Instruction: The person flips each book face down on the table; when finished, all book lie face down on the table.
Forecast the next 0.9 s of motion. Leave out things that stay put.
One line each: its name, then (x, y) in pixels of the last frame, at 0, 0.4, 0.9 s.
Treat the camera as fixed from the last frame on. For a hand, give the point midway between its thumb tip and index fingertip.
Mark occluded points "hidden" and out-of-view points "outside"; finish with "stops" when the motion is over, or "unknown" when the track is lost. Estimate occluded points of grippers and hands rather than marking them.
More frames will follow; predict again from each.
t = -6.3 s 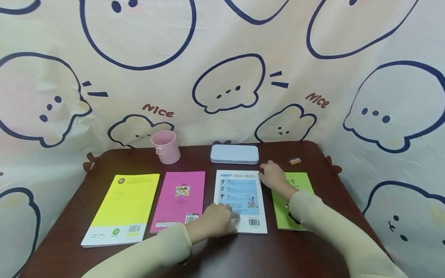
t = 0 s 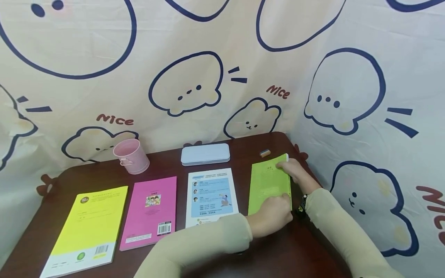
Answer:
left hand: (282, 210) (291, 215) unknown

